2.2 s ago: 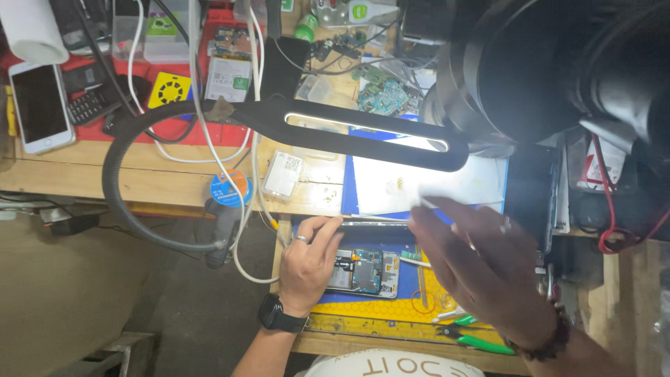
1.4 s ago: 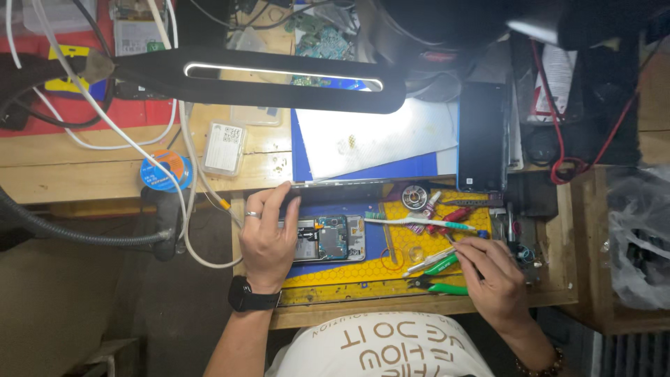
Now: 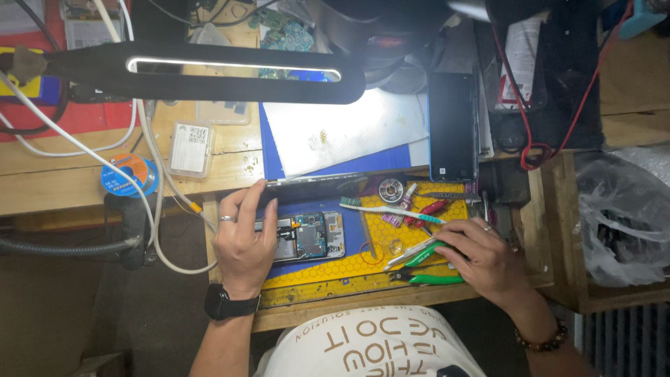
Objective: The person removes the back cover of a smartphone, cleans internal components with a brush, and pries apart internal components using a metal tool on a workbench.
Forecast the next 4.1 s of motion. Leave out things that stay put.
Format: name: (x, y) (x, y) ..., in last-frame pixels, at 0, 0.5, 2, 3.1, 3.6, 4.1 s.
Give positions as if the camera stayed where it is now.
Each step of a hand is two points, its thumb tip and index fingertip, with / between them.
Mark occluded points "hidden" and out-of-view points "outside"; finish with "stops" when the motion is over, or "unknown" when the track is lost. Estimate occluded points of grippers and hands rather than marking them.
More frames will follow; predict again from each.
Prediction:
opened smartphone with exposed battery: (314, 185) (311, 186) (288, 188) (293, 188) stops
silver craft knife: (412, 252) (412, 262) (393, 189) (377, 212) (375, 220) (373, 220)
left hand: (273, 203)/(262, 182) (268, 201)/(259, 180) (282, 199)/(278, 191) stops
right hand: (440, 254)/(438, 237) (423, 266)/(422, 252) (340, 195)/(336, 189) (333, 209)/(327, 200) (330, 211)/(323, 202) (329, 213)/(322, 204)

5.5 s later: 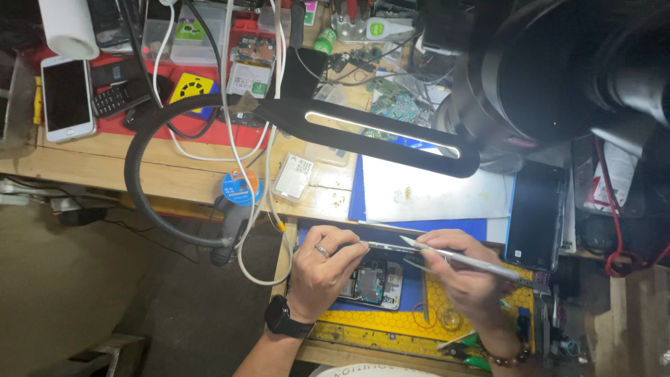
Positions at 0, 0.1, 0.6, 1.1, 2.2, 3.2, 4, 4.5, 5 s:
opened smartphone with exposed battery: (379, 247) (383, 253) (384, 265) (383, 268) (378, 279) (365, 278) stops
black phone body with blue edges: (534, 215) (534, 215) (534, 215) (534, 215) (534, 215) (535, 241) (434, 221) (428, 212) (428, 212)
silver craft knife: (466, 260) (481, 266) (461, 336) (442, 332) stops
left hand: (363, 252)/(363, 246) (358, 260)/(362, 254) (357, 279)/(353, 272) (358, 286)/(353, 277) (341, 251)/(383, 232) (335, 237)/(384, 236) stops
right hand: (426, 252)/(427, 246) (442, 259)/(442, 252) (478, 338)/(470, 316) (437, 311)/(440, 277) (439, 349)/(451, 321) (563, 301)/(554, 300) (468, 260)/(458, 265) (547, 287)/(546, 280) (510, 306)/(507, 291)

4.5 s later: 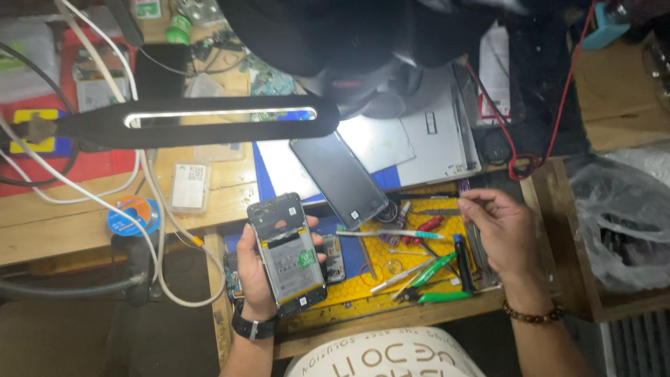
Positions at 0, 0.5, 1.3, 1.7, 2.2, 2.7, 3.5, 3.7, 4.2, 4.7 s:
white and teal toothbrush: (392, 232) (388, 236) (375, 259) stops
slim metal screwdriver with red cap: hidden hidden hidden (422, 227) (334, 205) (317, 209) (300, 204) stops
left hand: (245, 225)/(295, 209) (244, 225)/(295, 209) (249, 226)/(280, 193) stops
right hand: (462, 203)/(460, 196) (434, 231)/(428, 218) (423, 255)/(429, 244) (431, 229)/(435, 204) (331, 215)/(341, 195) (316, 218)/(320, 207) (309, 214)/(301, 200) (312, 217)/(300, 196) (312, 219)/(300, 198) (319, 222)/(306, 207)

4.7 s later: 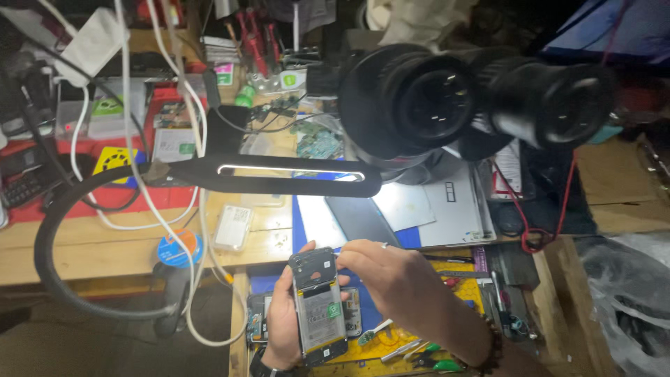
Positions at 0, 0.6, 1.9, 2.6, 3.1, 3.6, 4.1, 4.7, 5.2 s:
opened smartphone with exposed battery: (318, 306) (318, 307) (319, 313) (363, 293) (330, 306) (343, 314) (355, 323) (348, 319) (350, 321)
slim metal screwdriver with red cap: (341, 256) (351, 262) (396, 251) (427, 261) (421, 257) (428, 264) (461, 242) (460, 254) (414, 268)
left hand: (286, 266)/(316, 243) (284, 269)/(316, 247) (283, 268)/(329, 250) (332, 235)/(386, 235) (293, 264)/(337, 249) (314, 274)/(351, 259) (329, 280)/(364, 282) (320, 278)/(359, 280) (322, 274)/(351, 256)
right hand: (355, 274)/(347, 260) (353, 278)/(353, 265) (404, 271)/(405, 258) (426, 274)/(435, 263) (430, 270)/(419, 253) (411, 263)/(416, 251) (448, 236)/(453, 229) (463, 253)/(459, 241) (410, 265)/(410, 254)

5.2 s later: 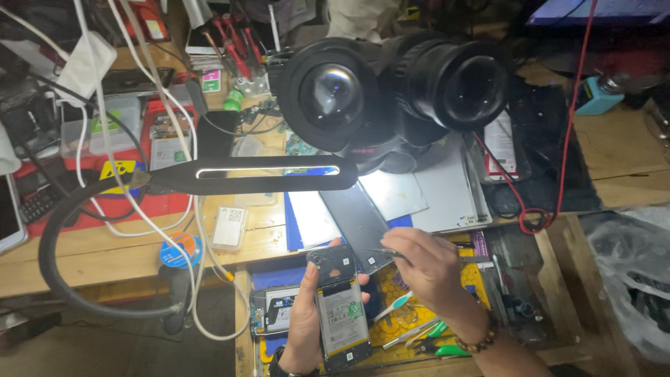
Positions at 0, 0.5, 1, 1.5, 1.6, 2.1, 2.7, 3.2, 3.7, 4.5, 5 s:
opened smartphone with exposed battery: (339, 308) (339, 308) (338, 305) (329, 297) (331, 297) (328, 293) (326, 292) (326, 293) (331, 314) (329, 307) (328, 304)
black phone body with blue edges: (359, 224) (359, 224) (412, 237) (452, 201) (448, 199) stops
slim metal screwdriver with red cap: (396, 253) (422, 248) (470, 268) (494, 241) (492, 239) (382, 263) (332, 249) (321, 254) hidden hidden (292, 253)
left hand: (308, 264)/(339, 246) (309, 269)/(342, 254) (310, 262)/(345, 249) (298, 254)/(337, 239) (300, 254)/(334, 235) (295, 253)/(326, 230) (293, 252)/(324, 230) (296, 251)/(324, 231) (307, 258)/(343, 252) (302, 254)/(338, 252) (300, 253)/(333, 252)
right hand: (393, 251)/(389, 239) (404, 247)/(409, 237) (453, 267)/(454, 257) (480, 242)/(482, 236) (477, 237)/(481, 234) (388, 272)/(391, 258) (339, 261)/(339, 249) (318, 264)/(323, 251) (321, 271)/(315, 264) (317, 284)/(298, 260) (315, 272)/(298, 252)

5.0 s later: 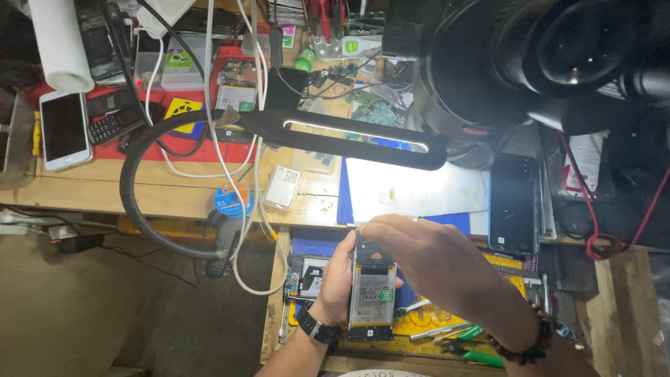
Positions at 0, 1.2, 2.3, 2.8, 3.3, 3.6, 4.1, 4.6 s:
slim metal screwdriver with red cap: (362, 229) (558, 231) hidden (412, 351) (395, 258) (385, 258) (387, 261) (389, 265)
left hand: (354, 230)/(388, 236) (352, 235)/(384, 230) (351, 236)/(383, 231) (351, 235)/(384, 231) (355, 234)/(385, 223) stops
right hand: (382, 253)/(369, 229) (555, 245)/(555, 219) (505, 343)/(494, 341) (424, 361)/(409, 335) (416, 284)/(406, 260) (400, 285)/(392, 258) (393, 281)/(378, 262) (393, 287)/(385, 267)

